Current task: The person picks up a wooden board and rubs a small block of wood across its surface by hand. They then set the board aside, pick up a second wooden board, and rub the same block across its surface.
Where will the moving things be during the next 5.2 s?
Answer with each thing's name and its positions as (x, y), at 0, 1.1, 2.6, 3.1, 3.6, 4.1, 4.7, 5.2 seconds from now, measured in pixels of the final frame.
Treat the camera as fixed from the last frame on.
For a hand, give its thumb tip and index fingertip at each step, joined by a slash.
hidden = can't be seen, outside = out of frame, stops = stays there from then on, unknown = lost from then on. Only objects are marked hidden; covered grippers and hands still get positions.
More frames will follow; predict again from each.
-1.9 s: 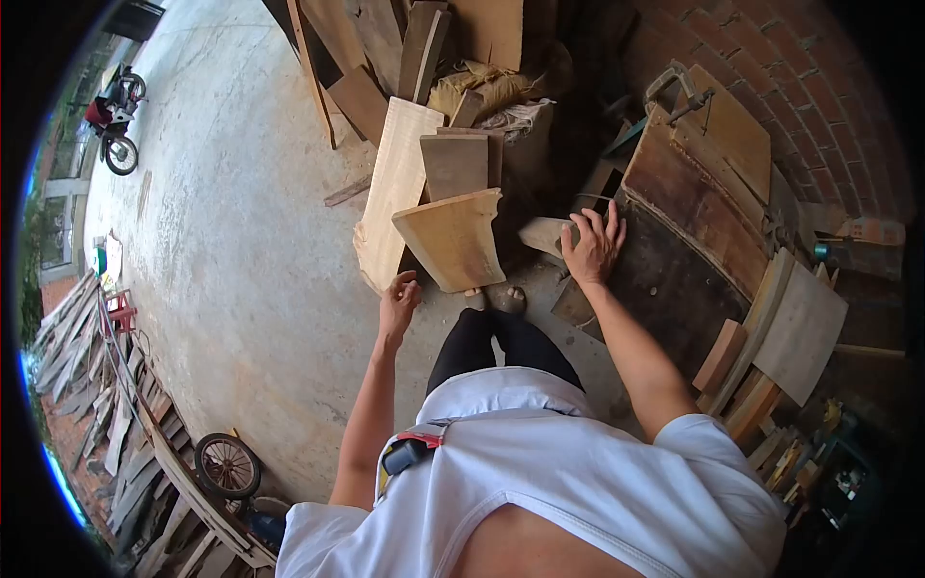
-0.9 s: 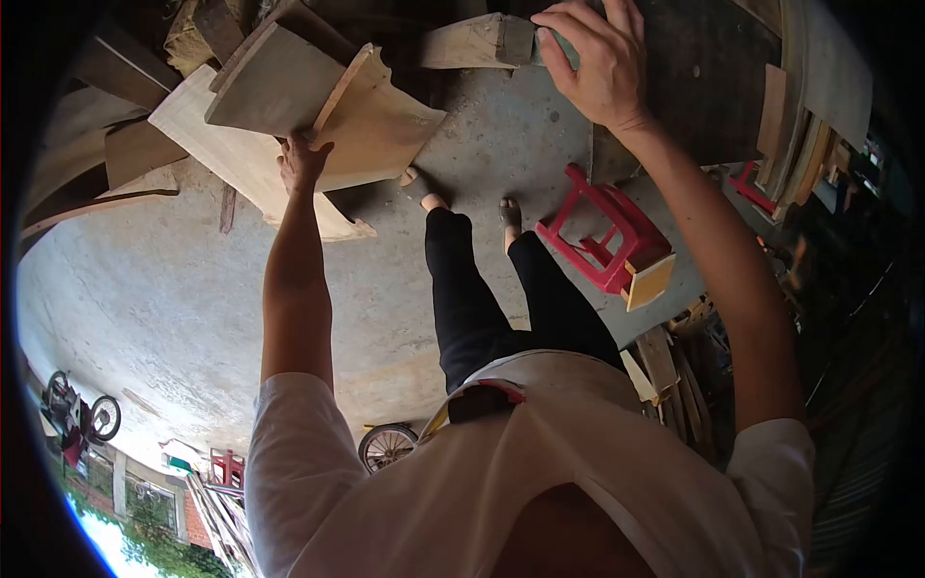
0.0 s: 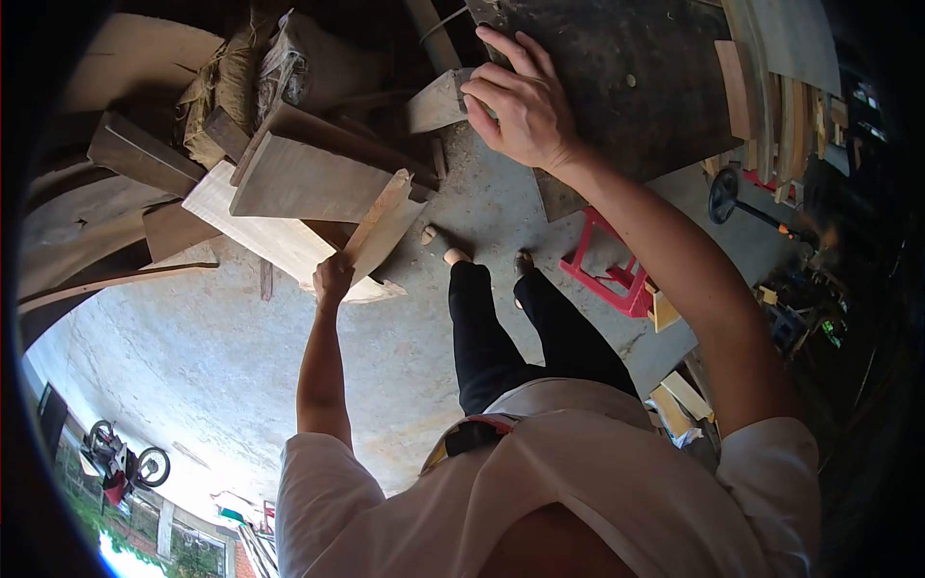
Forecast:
long pale plank with a jagged end: (272, 238) (272, 238) (298, 338) (355, 412) (295, 450) (201, 388) (178, 280) (155, 221)
left hand: (353, 267)/(346, 255) (473, 118)/(453, 62) (237, 356)/(221, 351) (340, 457)/(339, 447) (260, 525)/(263, 508) (145, 463)/(148, 450) (104, 303)/(89, 291) (316, 332)/(312, 305)
right hand: (474, 97)/(478, 94) (469, 95)/(464, 87) (470, 104)/(474, 99) (460, 147)/(460, 118) (605, 248)/(613, 217) (664, 290)/(675, 273) (640, 331)/(645, 309) (630, 325)/(635, 310)

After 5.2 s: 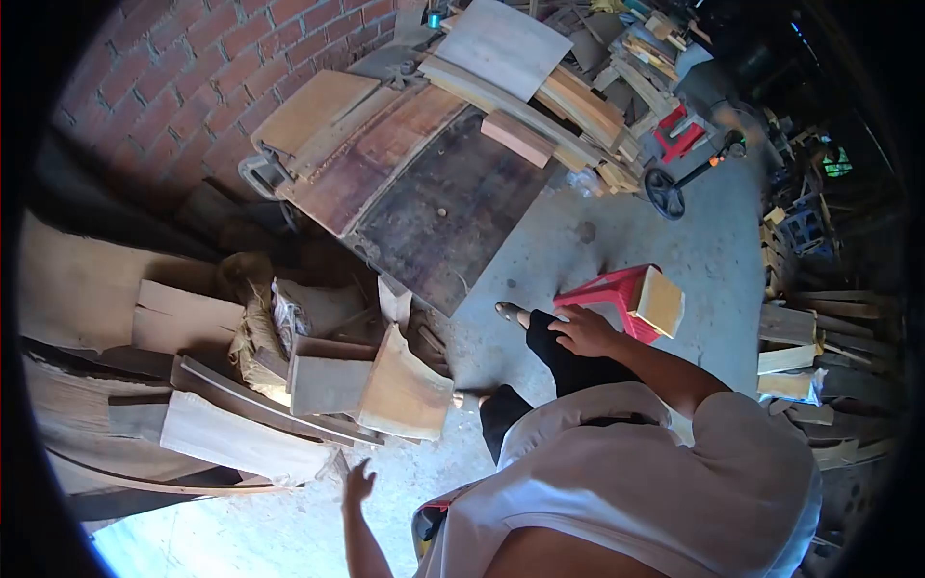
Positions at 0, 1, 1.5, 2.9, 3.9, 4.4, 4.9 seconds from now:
grey square board: (503, 48) (511, 42) (528, 34) (505, 74) (519, 63) stops
long brown board with a rounded end: hidden outside outside (536, 69) (541, 85) (468, 153) (422, 199)
left hand: (377, 473)/(368, 457) (513, 234)/(505, 224) (551, 58)/(525, 67) (499, 89)/(476, 93) (505, 65)/(494, 76) (466, 144)/(465, 149) (413, 207)/(396, 217)
right hand: (559, 338)/(554, 326) (553, 46)/(552, 48) (565, 58)/(564, 51) (568, 63)/(559, 74) (597, 75)/(587, 94) (520, 112)/(533, 134) (476, 164)/(491, 181)

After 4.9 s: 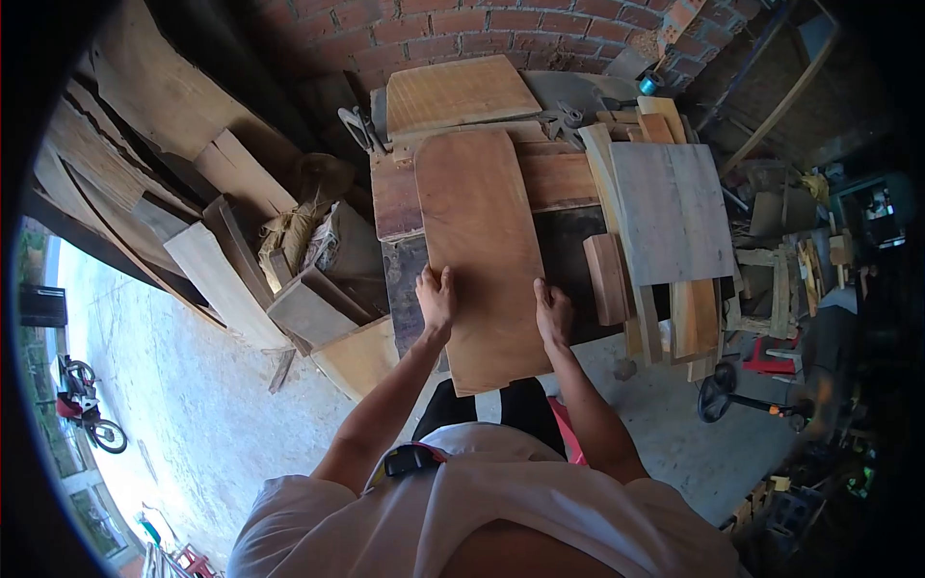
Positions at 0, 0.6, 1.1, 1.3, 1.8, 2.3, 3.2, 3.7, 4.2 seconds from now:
small reddish wood block: (607, 279) (607, 279) (591, 274) (568, 293) (548, 311) (513, 238) (464, 222) (442, 213) (425, 145)
left hand: (450, 271)/(436, 263) (483, 348)/(451, 316) (510, 366)/(479, 328) (515, 385)/(502, 338) (484, 389)/(487, 349) (494, 308)/(485, 265) (456, 218)/(422, 188) (448, 221)/(406, 198) (428, 146)/(392, 130)
right hand: (538, 279)/(542, 302) (595, 302)/(617, 279) (585, 299)/(603, 274) (568, 318)/(587, 292) (537, 347)/(555, 315) (508, 271)/(510, 226) (467, 263)/(465, 224) (445, 256)/(450, 226) (424, 182)/(434, 157)

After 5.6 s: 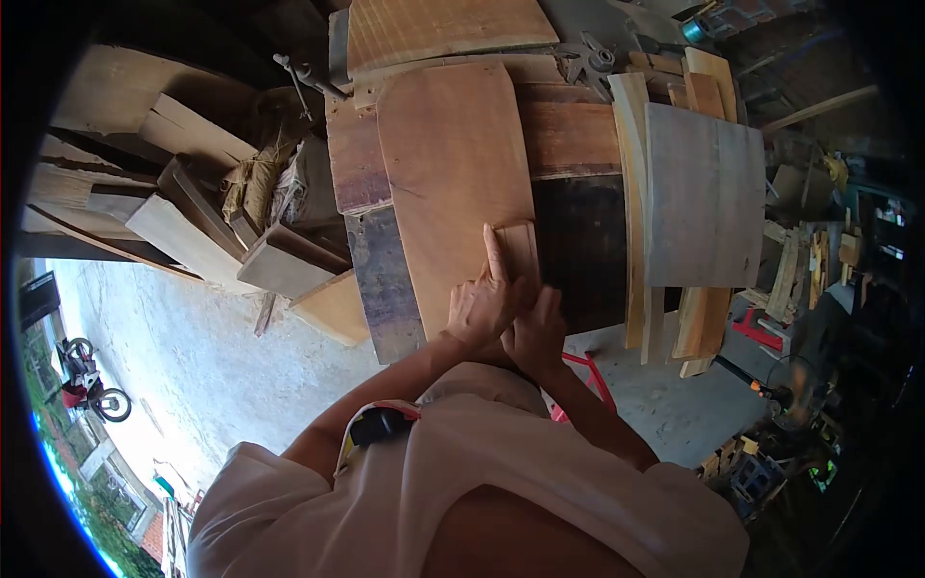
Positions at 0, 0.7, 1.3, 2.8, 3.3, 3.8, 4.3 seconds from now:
small reddish wood block: (517, 263) (512, 259) (486, 75) (492, 119) (411, 159) (466, 257) (498, 79)
left hand: (521, 277)/(477, 223) (514, 265)/(469, 215) (491, 85)/(442, 47) (495, 132)/(448, 89) (414, 169)/(363, 140) (464, 264)/(415, 223) (497, 88)/(454, 49)
right hand: (509, 311)/(521, 271) (503, 306)/(511, 284) (476, 132)/(489, 122) (479, 181)/(494, 176) (421, 220)/(410, 197) (467, 306)/(458, 276) (489, 136)/(498, 132)

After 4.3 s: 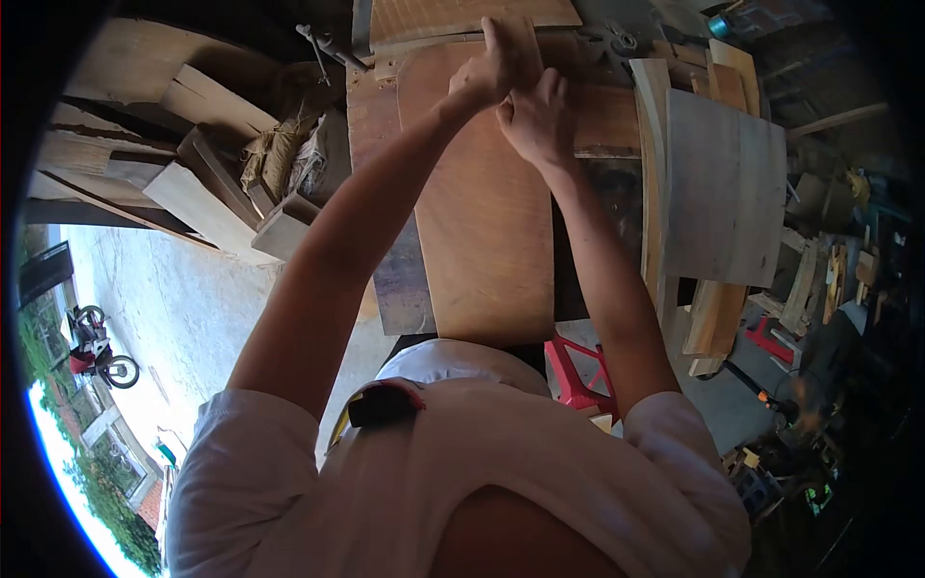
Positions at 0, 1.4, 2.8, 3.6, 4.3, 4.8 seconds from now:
long brown board with a rounded end: (484, 188) (484, 188) (489, 257) (480, 225) (485, 200) (482, 191)
small reddish wood block: (517, 55) (625, 259) (619, 267) (619, 267) (622, 249) (500, 276)
left hand: (517, 64)/(476, 24) (450, 288)/(423, 244) (483, 350)/(484, 310) (434, 266)/(444, 258) (443, 259)/(414, 233) (501, 291)/(472, 239)
right hand: (506, 109)/(516, 105) (604, 293)/(628, 264) (479, 389)/(486, 368) (530, 323)/(549, 313) (598, 270)/(632, 256) (494, 305)/(516, 272)

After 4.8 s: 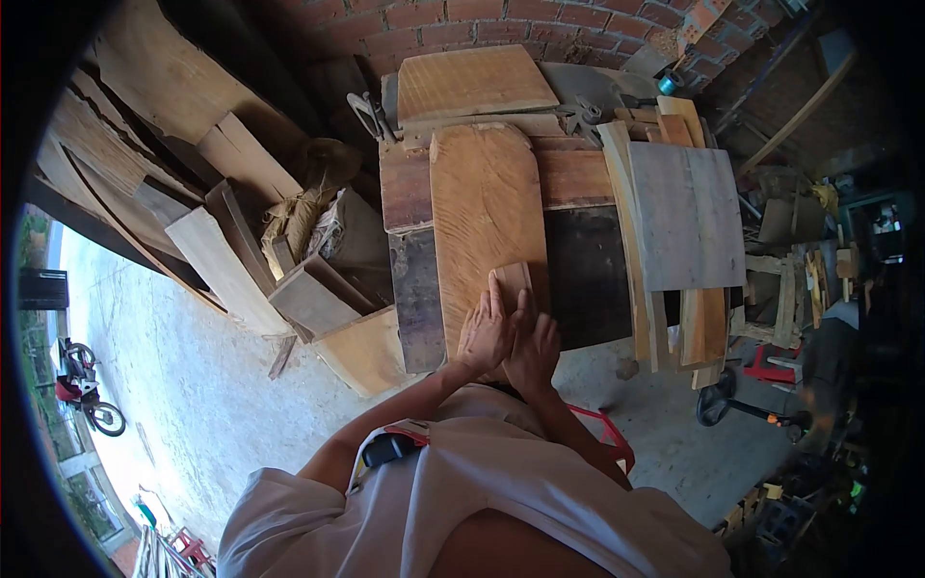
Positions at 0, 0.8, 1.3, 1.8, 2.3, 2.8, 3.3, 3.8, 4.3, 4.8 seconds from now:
small reddish wood block: (515, 298) (501, 195) (437, 130) (454, 289) (440, 126) (512, 181) (521, 227) (520, 115) (500, 268) (481, 188)
left hand: (515, 313)/(488, 272) (497, 209)/(469, 177) (440, 140)/(413, 123) (454, 310)/(419, 280) (439, 138)/(415, 125) (509, 203)/(484, 166) (518, 246)/(492, 206) (516, 120)/(492, 96) (497, 298)/(466, 256) (479, 207)/(449, 181)
right hand: (510, 329)/(528, 293) (495, 228)/(506, 184) (445, 160)/(442, 121) (461, 323)/(449, 279) (447, 158)/(438, 118) (508, 226)/(512, 177) (515, 268)/(523, 220) (511, 144)/(518, 106) (504, 309)/(497, 262) (486, 227)/(480, 182)

